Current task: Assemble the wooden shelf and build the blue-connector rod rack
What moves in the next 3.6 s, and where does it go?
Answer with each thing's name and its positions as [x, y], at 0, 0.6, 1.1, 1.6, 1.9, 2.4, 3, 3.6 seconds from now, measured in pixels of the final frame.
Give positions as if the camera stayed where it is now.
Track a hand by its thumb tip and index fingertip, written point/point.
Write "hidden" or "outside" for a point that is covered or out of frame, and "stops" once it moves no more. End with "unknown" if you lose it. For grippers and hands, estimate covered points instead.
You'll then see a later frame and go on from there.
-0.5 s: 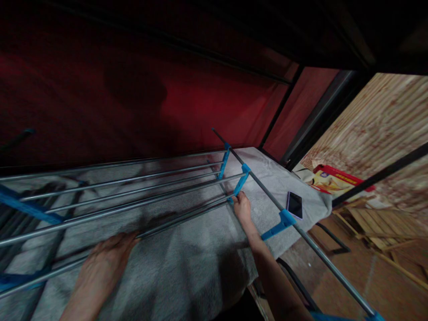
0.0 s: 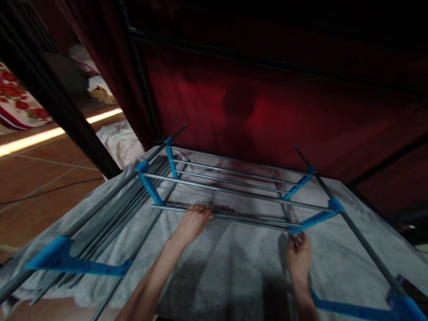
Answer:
left hand: [211, 216]/[212, 215] [211, 218]/[212, 215] [176, 210]/[178, 203] [144, 191]/[162, 197] [146, 190]/[160, 198] [146, 190]/[160, 198] [149, 191]/[160, 198] [148, 190]/[157, 200]
right hand: [291, 240]/[298, 232] [253, 229]/[250, 217] [254, 224]/[247, 216] [254, 226]/[247, 217] [247, 225]/[244, 215] [178, 213]/[173, 204] [167, 206]/[162, 203] [162, 204]/[160, 201]

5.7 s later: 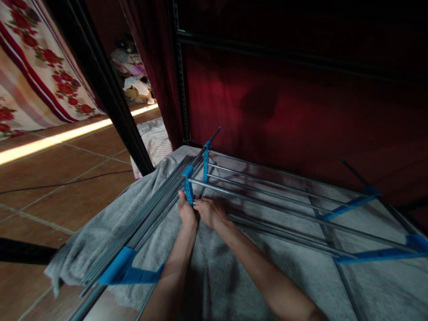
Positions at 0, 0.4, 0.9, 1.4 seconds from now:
right hand: [194, 207]/[191, 204] [194, 207]/[192, 202] [199, 209]/[198, 203] [201, 208]/[198, 208]

